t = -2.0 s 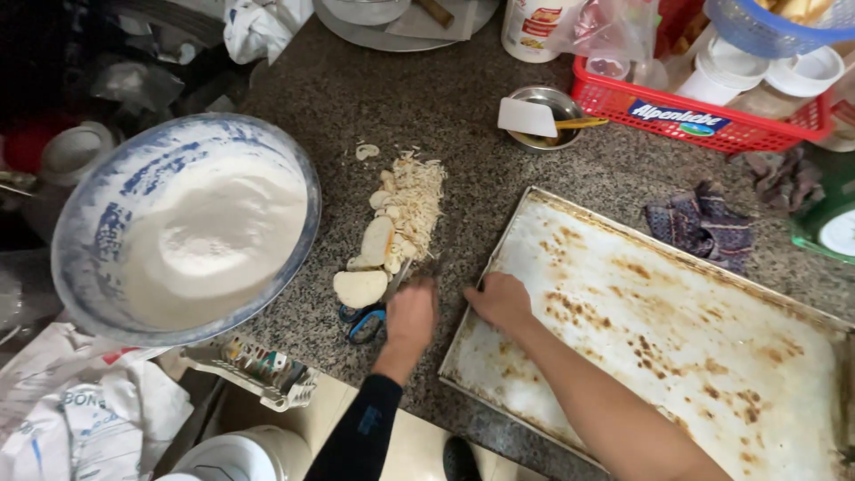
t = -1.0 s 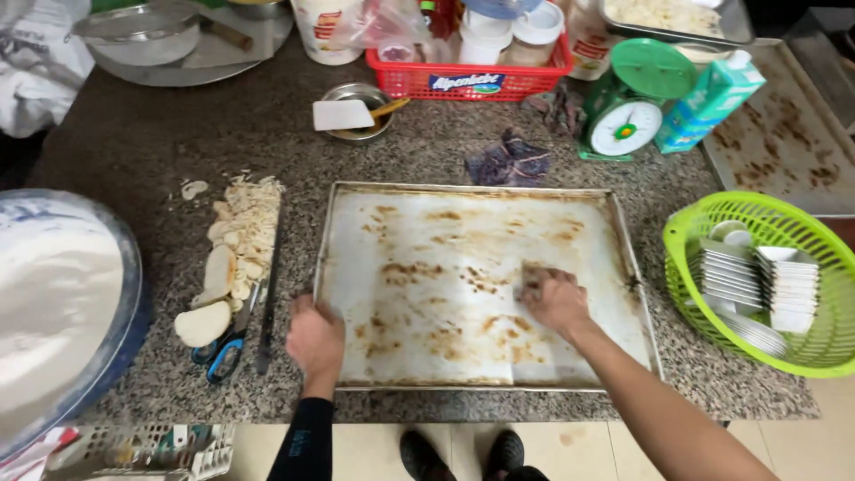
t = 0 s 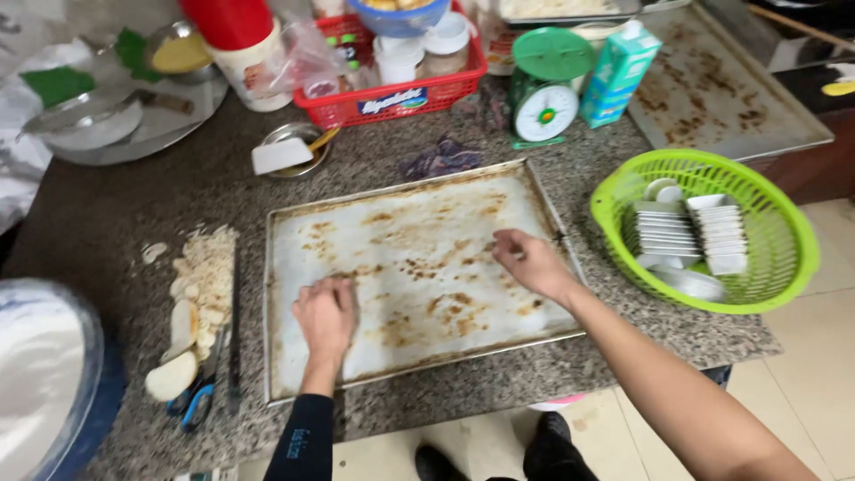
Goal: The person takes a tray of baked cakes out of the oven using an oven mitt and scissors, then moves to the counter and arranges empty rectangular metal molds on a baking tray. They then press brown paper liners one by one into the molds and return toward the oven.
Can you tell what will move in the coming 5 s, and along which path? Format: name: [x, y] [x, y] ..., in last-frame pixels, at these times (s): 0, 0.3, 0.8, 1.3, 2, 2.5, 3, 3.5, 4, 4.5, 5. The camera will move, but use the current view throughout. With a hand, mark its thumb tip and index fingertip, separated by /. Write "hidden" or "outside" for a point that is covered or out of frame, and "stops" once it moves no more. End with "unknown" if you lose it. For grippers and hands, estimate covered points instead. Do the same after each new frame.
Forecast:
stack of rectangular metal molds: [720, 234] [725, 226] [734, 212] [731, 152] [532, 225] [540, 241] [533, 234] [545, 249] [551, 258] [547, 258] [567, 286]
rectangular metal mold: hidden hidden hidden hidden [518, 188] [508, 168] stops
left hand: [343, 283]/[340, 287] [484, 248]/[478, 232] [634, 214]/[626, 183] [718, 151]/[720, 107] [509, 184]/[509, 185] [517, 179]/[518, 182] [532, 187]/[525, 197] [527, 202]/[530, 199] [525, 210]/[531, 211] [537, 232]/[532, 235] [537, 241]/[546, 234]
right hand: [494, 255]/[496, 241] [675, 197]/[696, 176] [715, 246]/[763, 191] [715, 196]/[743, 129] [534, 202]/[535, 187] [555, 208]/[541, 220] [549, 201]/[539, 213] [559, 210]/[542, 223] [563, 219]/[554, 234] [553, 218]/[546, 229] [580, 244]/[571, 260]

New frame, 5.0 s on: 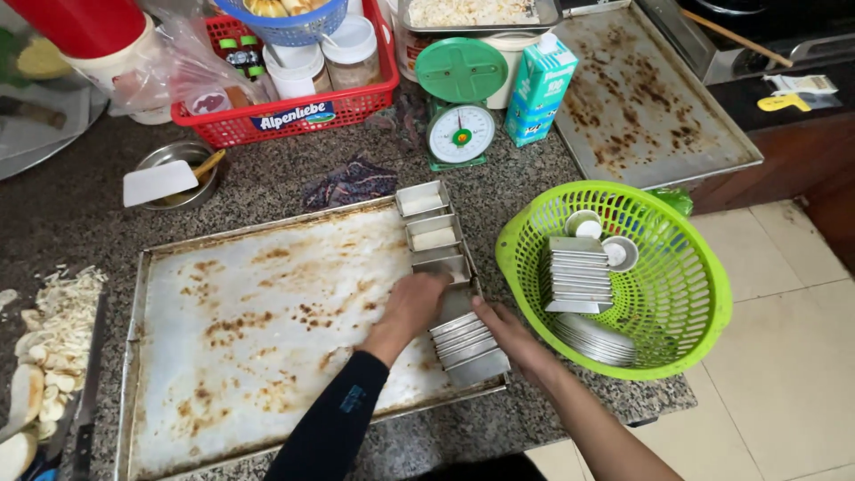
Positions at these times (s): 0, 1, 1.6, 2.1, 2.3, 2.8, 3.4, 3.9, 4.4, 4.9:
stack of rectangular metal molds: [468, 346] [476, 361] [510, 399] [521, 409] [509, 411] [530, 430] [555, 348] [467, 325] [389, 299] [404, 283]
rectangular metal mold: hidden hidden hidden hidden hidden hidden hidden hidden [371, 258] [344, 215]
left hand: [436, 293]/[448, 283] [462, 298]/[462, 285] [455, 339]/[464, 332] [466, 340]/[471, 329] [481, 355]/[483, 340] [467, 392]/[471, 379] [476, 400]/[485, 385] [430, 361]/[426, 340] [353, 273]/[359, 260] [342, 241]/[350, 233]
right hand: [479, 301]/[480, 308] [489, 324]/[497, 326] [511, 353]/[500, 351] [529, 360]/[510, 366] [515, 374]/[508, 365] [520, 395]/[518, 369] [583, 312]/[555, 307] [473, 306]/[480, 266] [385, 275]/[393, 258] [404, 249]/[414, 252]

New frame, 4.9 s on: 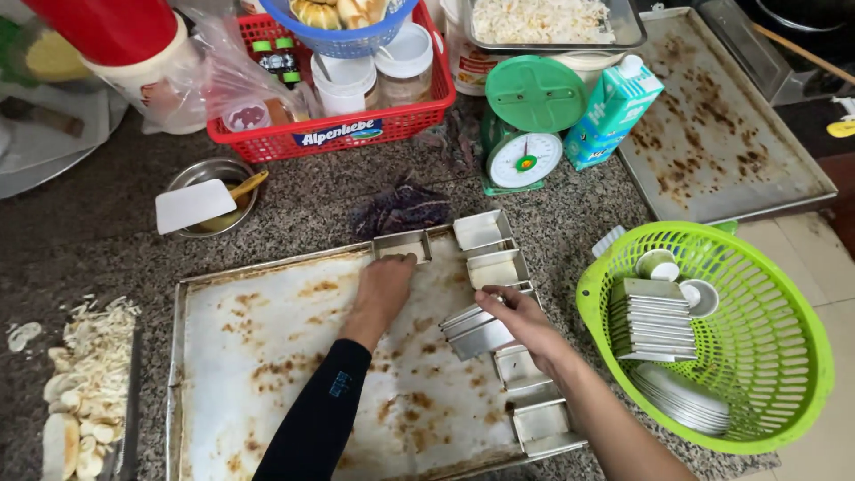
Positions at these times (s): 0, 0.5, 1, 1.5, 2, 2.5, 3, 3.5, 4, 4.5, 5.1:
stack of rectangular metal molds: [476, 330] [463, 332] [437, 336] [426, 340] [425, 338] [443, 356] [467, 356] hidden hidden hidden hidden
rectangular metal mold: hidden hidden hidden hidden hidden [412, 315] [411, 289] stops
rectangular metal mold: hidden hidden hidden hidden hidden hidden hidden [451, 351] [425, 337] stops
left hand: [400, 275]/[408, 266] [403, 270]/[408, 266] [424, 312]/[431, 305] [316, 293]/[328, 281] [327, 289]/[328, 276] [411, 325]/[412, 318] [412, 320]/[419, 313] [445, 366]/[450, 343] [425, 376]/[437, 358] [439, 367]/[440, 360] [576, 361]/[580, 339]
right hand: [480, 296]/[481, 292] [466, 296]/[466, 294] [434, 297]/[451, 280] [418, 302]/[429, 294] [420, 296]/[428, 294] [434, 314]/[449, 296] [465, 304]/[466, 300] [447, 309]/[442, 302] [503, 294]/[484, 300] [514, 300]/[495, 302] [672, 356]/[701, 296]

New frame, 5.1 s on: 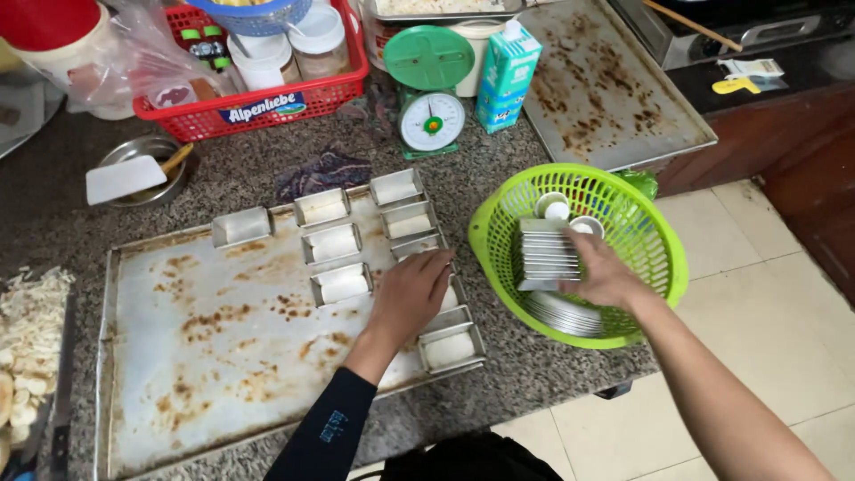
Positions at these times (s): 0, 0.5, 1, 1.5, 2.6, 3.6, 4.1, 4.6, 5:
stack of rectangular metal molds: [548, 254] [549, 252] [542, 225] [411, 287] [463, 337] [410, 371] [429, 325] [422, 326] [396, 332]
left hand: [445, 271]/[449, 254] [470, 295]/[474, 272] [540, 283]/[505, 229] [414, 288]/[385, 273] [349, 359]/[361, 345] [391, 370]/[395, 360] [359, 411]/[367, 390] [365, 423]/[370, 397] [352, 381]/[342, 361]
right hand: [556, 280]/[575, 224] [570, 263]/[575, 242] [570, 224]/[565, 219] [439, 264]/[425, 248] [458, 309]/[458, 297] [389, 345]/[401, 304] [424, 290]/[423, 288] [415, 287]/[413, 286] [383, 295]/[383, 283]

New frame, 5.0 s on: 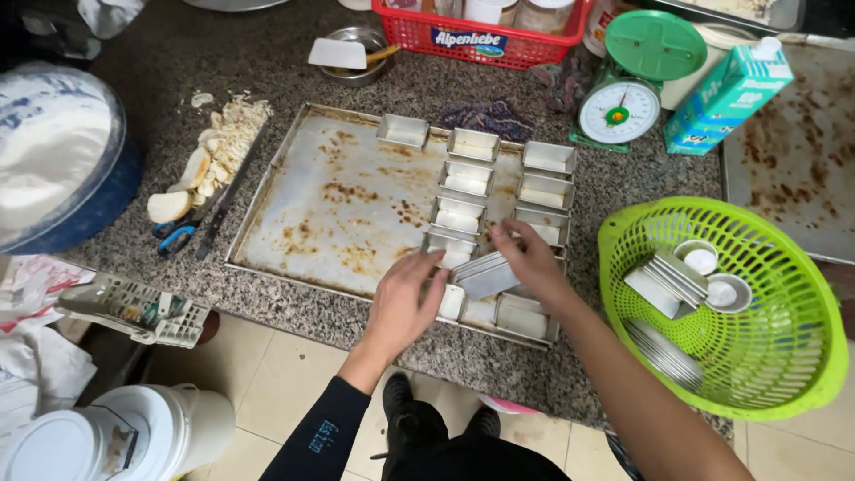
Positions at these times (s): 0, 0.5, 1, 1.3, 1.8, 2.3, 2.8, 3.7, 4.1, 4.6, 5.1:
stack of rectangular metal molds: [486, 275] [406, 237] [414, 217] [434, 223] [420, 214] [414, 211] [410, 224] [414, 221] hidden hidden hidden
rectangular metal mold: hidden hidden hidden hidden hidden hidden hidden hidden [385, 227] [372, 240] [375, 240]
left hand: [446, 277]/[445, 259] [401, 212]/[410, 214] [372, 167]/[384, 158] [383, 182]/[393, 181] [382, 182]/[391, 179] [391, 167]/[394, 157] [376, 199]/[380, 198] [376, 209]/[380, 202] [361, 219]/[375, 213] [352, 258]/[360, 254] [356, 260]/[363, 255]
right hand: [499, 232]/[499, 227] [400, 203]/[420, 180] [416, 183]/[442, 182] [442, 188]/[462, 190] [430, 177]/[446, 183] [423, 174]/[439, 181] [411, 183]/[442, 180] [431, 174]/[438, 184] [382, 176]/[395, 175] [435, 187]/[427, 191] [434, 189]/[426, 196]

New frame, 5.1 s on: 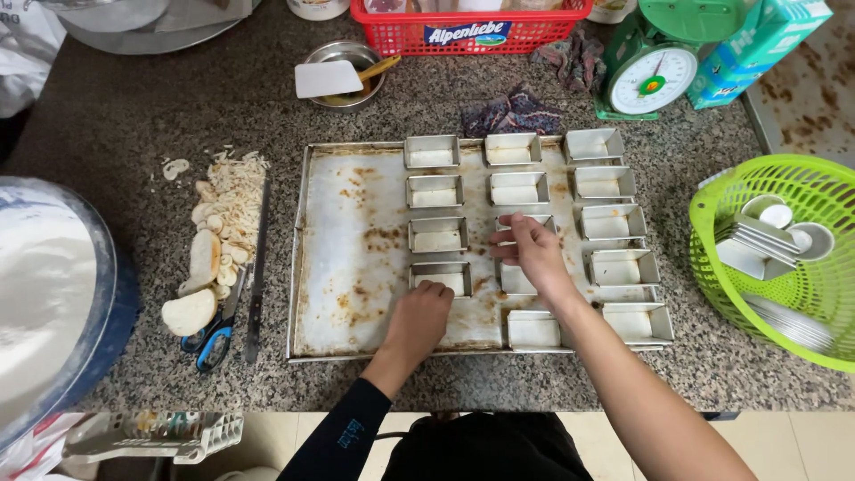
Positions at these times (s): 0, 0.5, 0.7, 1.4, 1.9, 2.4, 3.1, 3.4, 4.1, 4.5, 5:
short stack of rectangular metal molds: [756, 249] [756, 249] [756, 249] [738, 241] [762, 232] [618, 289] [574, 298] [571, 299] [534, 302] [466, 267] [468, 236]
rectangular metal mold: hidden hidden hidden hidden hidden hidden [433, 327] [430, 326] [453, 335] stops
rectangular metal mold: hidden hidden hidden hidden hidden hidden hidden hidden hidden [424, 243] [358, 192]
left hand: [438, 311]/[444, 303] [501, 277]/[494, 262] [586, 244]/[588, 225] [739, 268]/[738, 251] [798, 275]/[822, 242] [627, 285]/[625, 277] [456, 373]/[465, 354] [454, 372]/[460, 356] [517, 311]/[508, 287] [423, 247]/[425, 238] [357, 216]/[368, 213]
right hand: [517, 216]/[499, 222] [584, 208]/[564, 207] [707, 197]/[694, 188] [776, 251]/[776, 223] [788, 219]/[753, 208] [635, 271]/[609, 238] [583, 273]/[567, 262] [583, 274]/[566, 260] [537, 279]/[525, 247] [462, 241]/[459, 216] [477, 199]/[475, 200]

